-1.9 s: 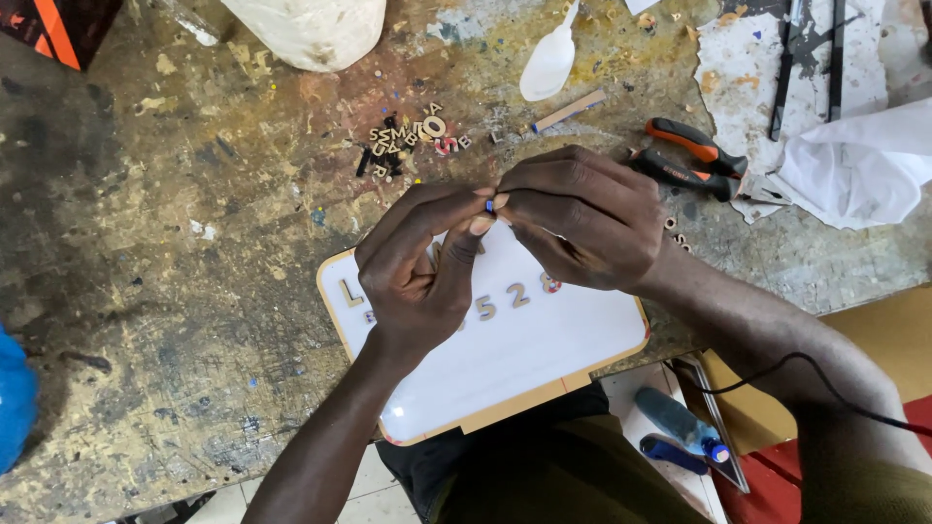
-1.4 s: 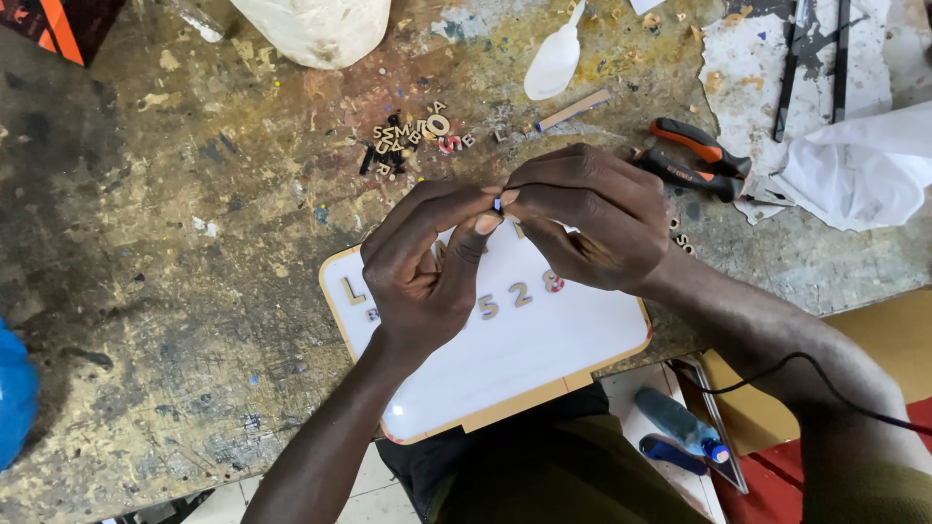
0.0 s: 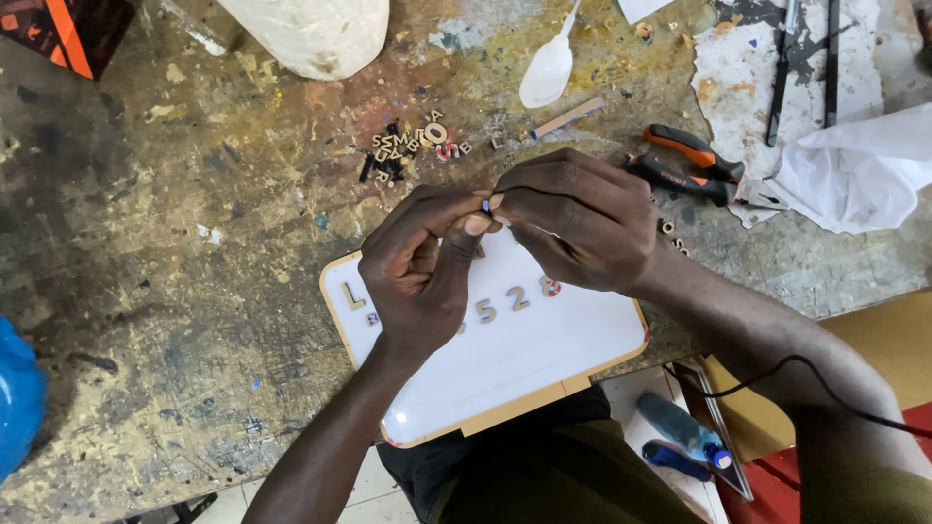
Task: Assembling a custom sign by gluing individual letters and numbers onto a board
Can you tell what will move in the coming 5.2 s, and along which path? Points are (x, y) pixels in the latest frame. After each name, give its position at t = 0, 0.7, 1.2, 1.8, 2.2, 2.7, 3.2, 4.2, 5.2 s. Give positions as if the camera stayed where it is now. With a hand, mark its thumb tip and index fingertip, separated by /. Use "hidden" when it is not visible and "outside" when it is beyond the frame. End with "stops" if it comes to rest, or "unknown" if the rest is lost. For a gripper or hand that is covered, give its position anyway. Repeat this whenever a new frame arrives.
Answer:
small wooden letter T with blue backing: (485, 207) (487, 205) (494, 202) (495, 209) (483, 197) (496, 201) (504, 205) (457, 169) (440, 157)
left hand: (478, 217)/(483, 200) (475, 215)/(488, 200) (483, 213)/(493, 193) (477, 213)/(491, 202) (470, 205)/(476, 191) (462, 208)/(490, 199) (482, 208)/(498, 196) (458, 181)/(447, 176) (438, 165)/(436, 152)
right hand: (505, 217)/(500, 206) (505, 205)/(503, 193) (499, 201)/(505, 192) (505, 205)/(516, 203) (499, 203)/(493, 184) (498, 197)/(493, 192) (526, 210)/(517, 200) (518, 128)/(509, 129) (497, 155)/(454, 149)

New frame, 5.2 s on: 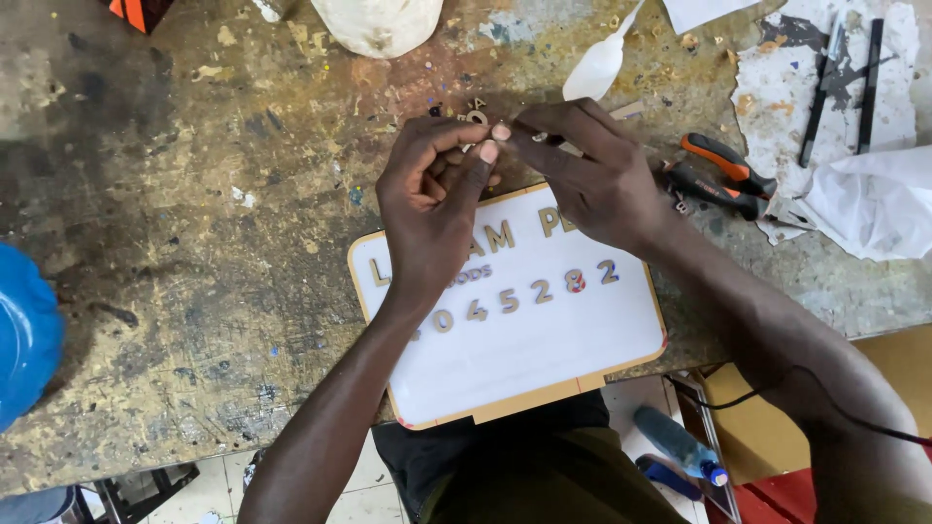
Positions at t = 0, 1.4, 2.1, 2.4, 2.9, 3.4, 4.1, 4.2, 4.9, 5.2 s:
small wooden letter T with blue backing: (491, 140) (496, 170) (488, 162) (497, 174) (493, 172) (488, 160) (488, 177) (488, 176) (488, 168) (493, 180)
left hand: (489, 148)/(487, 134) (492, 171)/(484, 171) (492, 167)/(484, 161) (495, 178)/(484, 175) (484, 173)/(483, 172) (487, 159)/(480, 164) (487, 177)/(481, 176) (484, 175)/(480, 175) (492, 174)/(478, 169) (493, 179)/(482, 178)
right hand: (543, 145)/(503, 134) (521, 204)/(509, 182) (545, 179)/(502, 158) (536, 204)/(511, 181) (511, 221)/(495, 167) (531, 182)/(499, 159) (519, 216)/(503, 184) (515, 220)/(501, 182) (537, 184)/(497, 163) (517, 215)/(501, 179)

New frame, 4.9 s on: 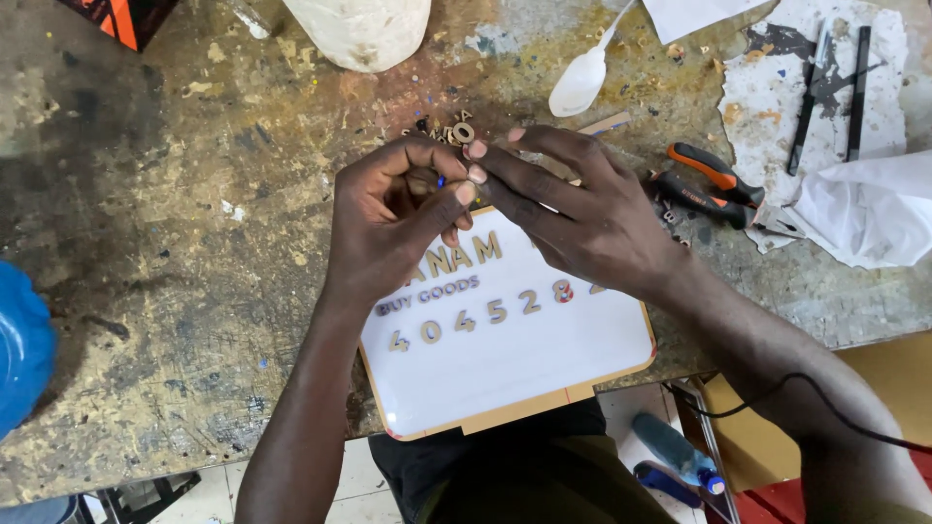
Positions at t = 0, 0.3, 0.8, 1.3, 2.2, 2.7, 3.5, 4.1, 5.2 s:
small wooden letter T with blue backing: (470, 182) (473, 194) (474, 178) (473, 189) (471, 182) (427, 131) (490, 183) (477, 192) (505, 171)
left hand: (473, 188)/(460, 183) (473, 193)/(462, 193) (464, 178)/(462, 174) (473, 188)/(466, 192) (466, 179)/(463, 186) (422, 138)/(438, 122) (481, 179)/(505, 181) (464, 160)/(476, 139) (492, 168)/(501, 150)
right hand: (520, 197)/(479, 177) (498, 229)/(481, 194) (492, 234)/(480, 177) (500, 225)/(481, 187) (509, 203)/(483, 178) (505, 189)/(476, 154) (499, 186)/(489, 186) (478, 192)/(479, 175) (517, 171)/(512, 168)

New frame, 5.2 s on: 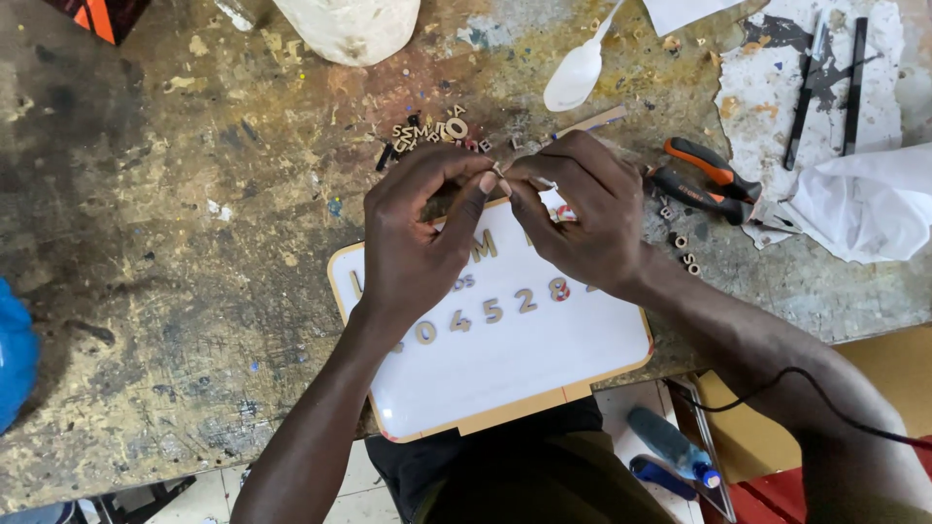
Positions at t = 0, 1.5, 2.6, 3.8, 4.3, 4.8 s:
small wooden letter T with blue backing: (497, 170) (488, 194) (458, 294) (456, 271) stops
white plastic glue bottle: (574, 76) (574, 76) (603, 170) (573, 204) stops
left hand: (483, 168)/(492, 149) (480, 201)/(478, 192) (453, 293)/(451, 287) (449, 275)/(447, 271) stops
right hand: (509, 170)/(504, 167) (633, 57)/(651, 79) (605, 187)/(593, 171) (556, 213)/(568, 208) stops

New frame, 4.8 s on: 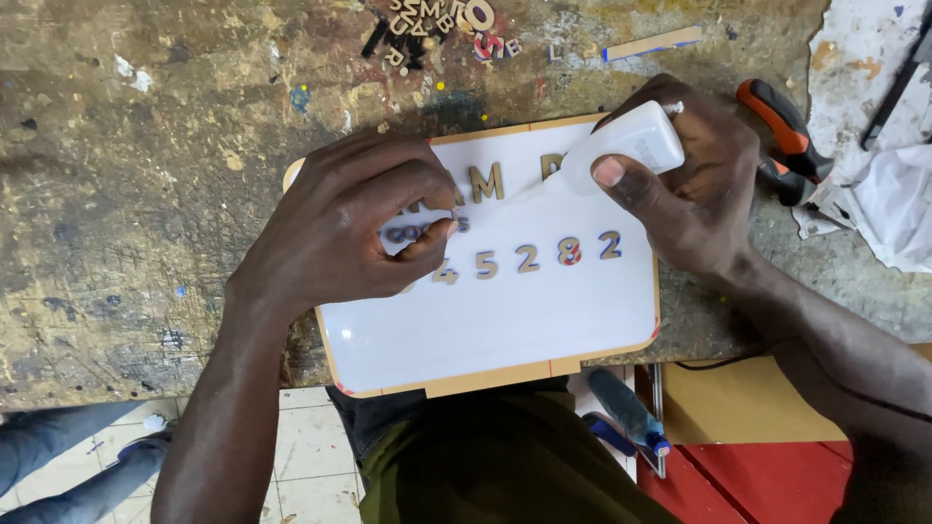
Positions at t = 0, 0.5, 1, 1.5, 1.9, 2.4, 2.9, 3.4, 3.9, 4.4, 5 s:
small wooden letter T with blue backing: (454, 215) (459, 218) (460, 219) (464, 226) (470, 238) (479, 238) (487, 232) (489, 226) (478, 224) stops
white plastic glue bottle: (625, 148) (620, 156) (645, 124) (687, 45) (633, 12) (637, 20) stops
left hand: (442, 212)/(440, 212) (446, 214)/(446, 214) (446, 210)/(445, 216) (456, 220)/(451, 224) (465, 232)/(457, 234) (475, 235)/(469, 234) (478, 231)/(470, 230) (476, 230)/(472, 225) (434, 205)/(449, 191) (452, 209)/(450, 192) (456, 214)/(451, 191)
right hand: (601, 160)/(609, 144) (599, 167)/(602, 148) (627, 137)/(634, 127) (659, 54)/(710, 11) (640, 20)/(669, 28) (519, 213)/(516, 196) (501, 224)/(497, 219) (502, 216)/(503, 214) (486, 219)/(493, 211) (482, 213)/(487, 212) (487, 208)/(487, 211)

